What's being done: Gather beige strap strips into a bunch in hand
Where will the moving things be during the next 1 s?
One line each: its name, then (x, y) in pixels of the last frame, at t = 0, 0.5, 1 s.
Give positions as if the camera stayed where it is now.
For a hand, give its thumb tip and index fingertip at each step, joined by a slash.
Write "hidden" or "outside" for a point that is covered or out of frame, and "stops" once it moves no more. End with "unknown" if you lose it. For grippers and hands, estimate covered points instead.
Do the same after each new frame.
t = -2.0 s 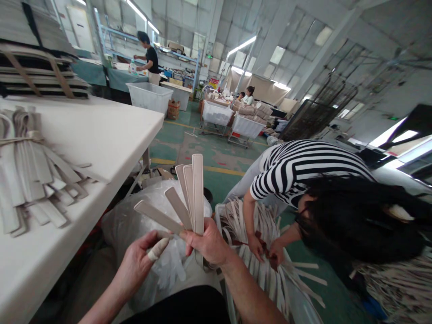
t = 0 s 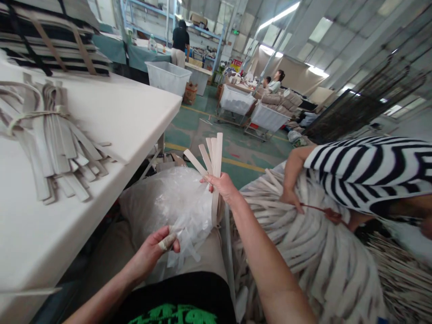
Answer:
bunch of beige straps: (214, 171) (207, 180) (237, 234)
right hand: (203, 176)/(202, 180) (195, 189)/(196, 189) (226, 237)/(219, 242)

